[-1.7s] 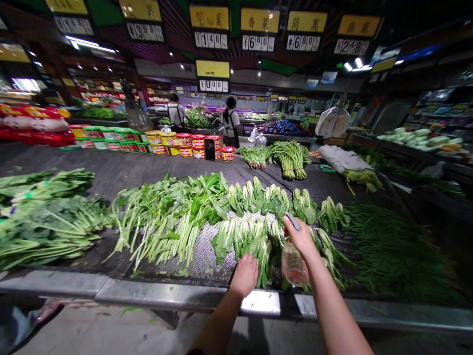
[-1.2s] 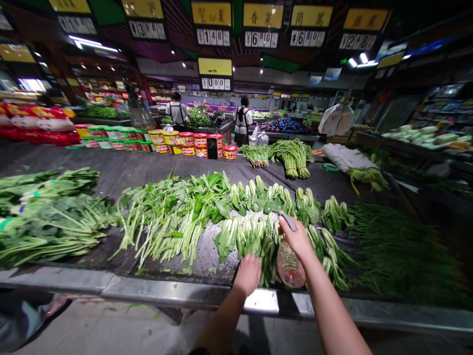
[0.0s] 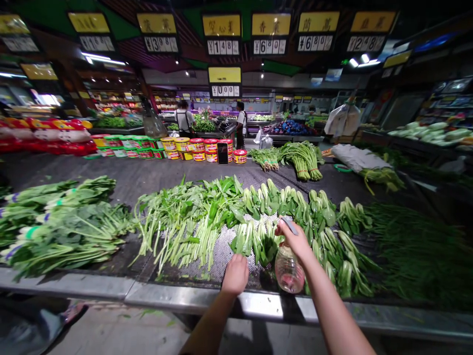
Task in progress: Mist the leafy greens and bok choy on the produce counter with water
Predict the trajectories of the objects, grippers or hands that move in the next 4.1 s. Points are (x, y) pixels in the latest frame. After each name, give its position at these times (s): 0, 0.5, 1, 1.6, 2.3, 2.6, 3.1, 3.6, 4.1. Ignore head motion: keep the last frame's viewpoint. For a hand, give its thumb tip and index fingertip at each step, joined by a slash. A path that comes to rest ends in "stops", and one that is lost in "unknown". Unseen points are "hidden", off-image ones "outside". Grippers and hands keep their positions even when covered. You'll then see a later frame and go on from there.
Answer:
clear spray bottle with gray nozzle: (288, 263) (282, 259) (277, 258) (279, 285) (310, 321) (328, 337) (332, 329) outside outside
left hand: (246, 264)/(248, 267) (245, 266)/(248, 269) (245, 265)/(247, 269) (246, 266)/(248, 269) (249, 266)/(252, 266) (262, 279)/(264, 278) outside/(318, 302) outside/(335, 334) outside/(352, 348)
right hand: (281, 221)/(276, 228) (274, 218)/(270, 223) (274, 219)/(271, 225) (265, 246)/(263, 244) (291, 275)/(288, 277) (304, 285)/(301, 286) (328, 283)/(321, 271) (330, 319)/(323, 298) (344, 323)/(336, 305)

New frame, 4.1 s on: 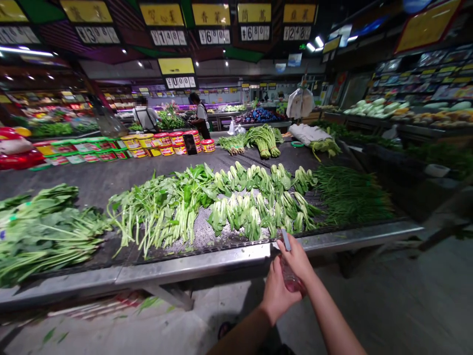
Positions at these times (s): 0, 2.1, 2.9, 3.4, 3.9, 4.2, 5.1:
clear spray bottle with gray nozzle: (290, 269) (306, 214) (303, 213) (299, 213) (293, 215) (289, 218) (277, 225)
left hand: (303, 291)/(286, 256) (316, 232)/(303, 208) (310, 231)/(302, 207) (308, 230)/(297, 206) (302, 231)/(287, 206) (299, 233)/(281, 208) (288, 239)/(267, 215)
right hand: (279, 242)/(278, 236) (299, 189)/(298, 189) (299, 187)/(300, 193) (293, 186)/(294, 192) (283, 188)/(284, 193) (279, 190)/(281, 198) (265, 197)/(265, 203)

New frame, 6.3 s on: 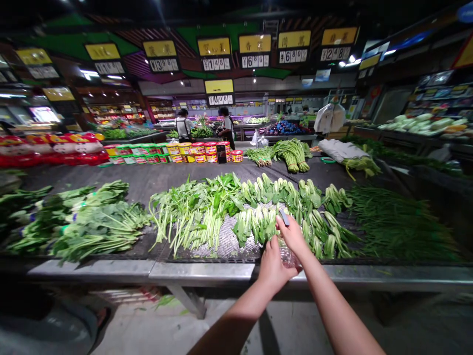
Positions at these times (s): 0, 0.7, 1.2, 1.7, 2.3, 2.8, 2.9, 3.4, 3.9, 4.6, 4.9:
clear spray bottle with gray nozzle: (287, 248) (266, 252) (261, 259) (252, 270) (263, 285) (282, 286) (285, 291) (306, 296) (323, 301) (330, 262) (326, 252)
left hand: (298, 269)/(277, 236) (274, 273)/(257, 241) (265, 281)/(254, 247) (259, 291)/(249, 258) (270, 308)/(260, 270) (287, 316)/(279, 274) (291, 321)/(283, 279) (308, 330)/(302, 279) (327, 339)/(318, 283) (334, 290)/(324, 246) (329, 281)/(321, 236)
right hand: (277, 217)/(277, 224) (255, 221)/(256, 229) (252, 229)/(254, 226) (244, 237)/(246, 243) (258, 246)/(259, 249) (279, 247)/(280, 253) (284, 250)/(283, 258) (304, 254)/(306, 258) (324, 257)/(323, 262) (330, 224)/(326, 229) (327, 217)/(322, 222)

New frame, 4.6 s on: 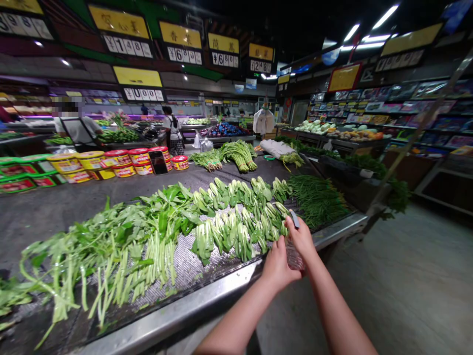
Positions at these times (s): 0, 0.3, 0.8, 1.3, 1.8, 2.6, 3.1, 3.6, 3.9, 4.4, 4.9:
clear spray bottle with gray nozzle: (294, 250) (289, 243) (274, 246) (254, 256) (235, 272) (215, 293) (184, 301) (147, 320) (133, 331) (151, 322) (185, 320)
left hand: (302, 274)/(287, 238) (297, 269)/(282, 231) (283, 268)/(265, 234) (263, 279)/(245, 243) (244, 296)/(225, 257) (227, 317)/(205, 278) (201, 326)/(178, 285) (163, 349)/(145, 297) (156, 354)/(134, 305) (168, 351)/(148, 298) (200, 353)/(183, 294)
right hand: (288, 218)/(285, 222) (284, 212)/(281, 217) (264, 214)/(263, 221) (245, 224)/(244, 219) (224, 238)/(222, 237) (195, 256)/(195, 257) (159, 273)/(167, 255) (128, 279)/(138, 260) (109, 286)/(120, 283) (128, 280)/(139, 268) (173, 274)/(181, 261)

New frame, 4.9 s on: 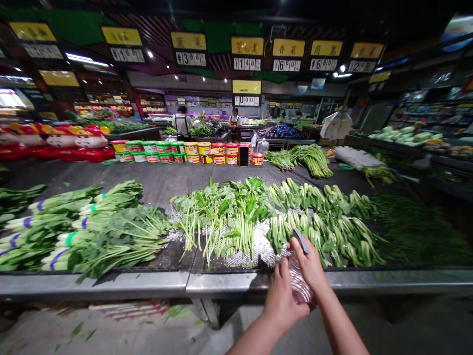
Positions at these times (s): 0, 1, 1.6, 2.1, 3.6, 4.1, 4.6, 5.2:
clear spray bottle with gray nozzle: (299, 278) (312, 303) (275, 301) (257, 301) (232, 272) (222, 275) (214, 277) (202, 278)
left hand: (311, 309)/(287, 259) (326, 341)/(301, 280) (288, 334)/(265, 280) (270, 332)/(251, 279) (244, 297)/(228, 252) (234, 301)/(219, 256) (228, 300)/(212, 258) (215, 299)/(198, 260)
right hand: (293, 239)/(289, 232) (304, 260)/(297, 261) (265, 258)/(264, 252) (246, 257)/(247, 257) (218, 237)/(222, 230) (209, 239)/(213, 237) (201, 240)/(204, 243) (186, 241)/(191, 246)

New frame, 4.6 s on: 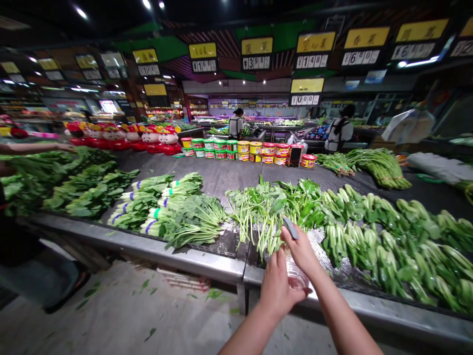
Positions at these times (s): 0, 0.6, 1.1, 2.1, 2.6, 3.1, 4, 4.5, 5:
clear spray bottle with gray nozzle: (294, 266) (283, 264) (278, 269) (267, 274) (271, 280) (277, 294) (265, 272) (261, 264) (269, 262)
left hand: (308, 292)/(285, 248) (296, 287)/(273, 247) (288, 292)/(270, 250) (280, 299)/(257, 256) (285, 305)/(260, 261) (294, 318)/(265, 274) (277, 297)/(254, 254) (272, 288)/(253, 245) (278, 288)/(262, 245)
right hand: (283, 228)/(279, 232) (269, 226)/(269, 232) (265, 231)/(264, 226) (251, 235)/(250, 241) (255, 242)/(253, 245) (258, 253)/(258, 259) (249, 234)/(248, 242) (248, 226)/(247, 228) (258, 225)/(258, 225)

